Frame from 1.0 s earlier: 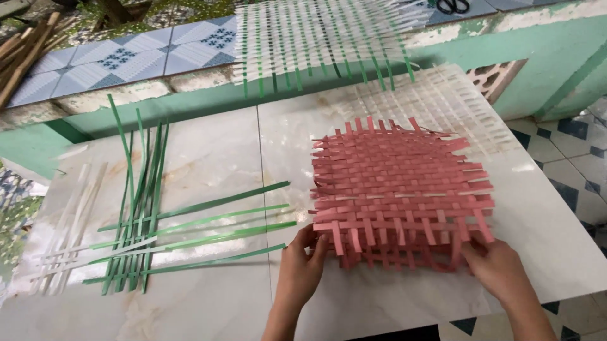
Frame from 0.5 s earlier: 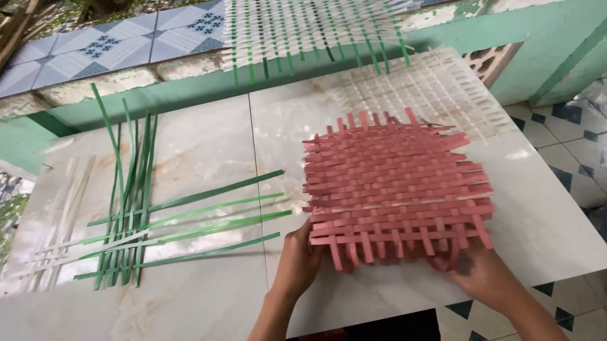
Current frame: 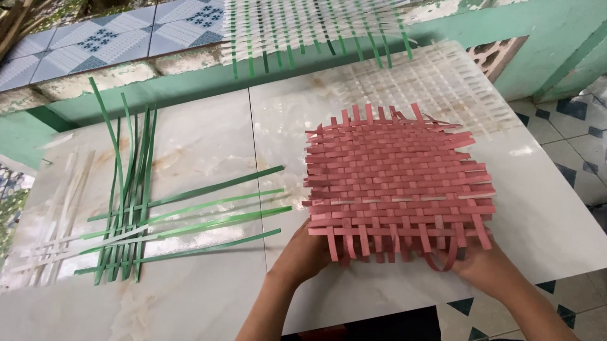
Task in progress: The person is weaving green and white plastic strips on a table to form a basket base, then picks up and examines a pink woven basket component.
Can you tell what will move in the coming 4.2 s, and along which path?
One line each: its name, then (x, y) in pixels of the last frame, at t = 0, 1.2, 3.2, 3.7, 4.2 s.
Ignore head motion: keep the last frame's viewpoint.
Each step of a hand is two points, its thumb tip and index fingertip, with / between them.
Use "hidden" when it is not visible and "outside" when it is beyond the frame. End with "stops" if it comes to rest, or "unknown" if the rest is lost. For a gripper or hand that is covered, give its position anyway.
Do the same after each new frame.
left hand: (337, 243)/(346, 224) (333, 237)/(344, 225) (310, 222)/(307, 219) (310, 234)/(312, 225) (312, 231)/(313, 227)
right hand: (428, 252)/(422, 229) (424, 238)/(421, 225) unknown

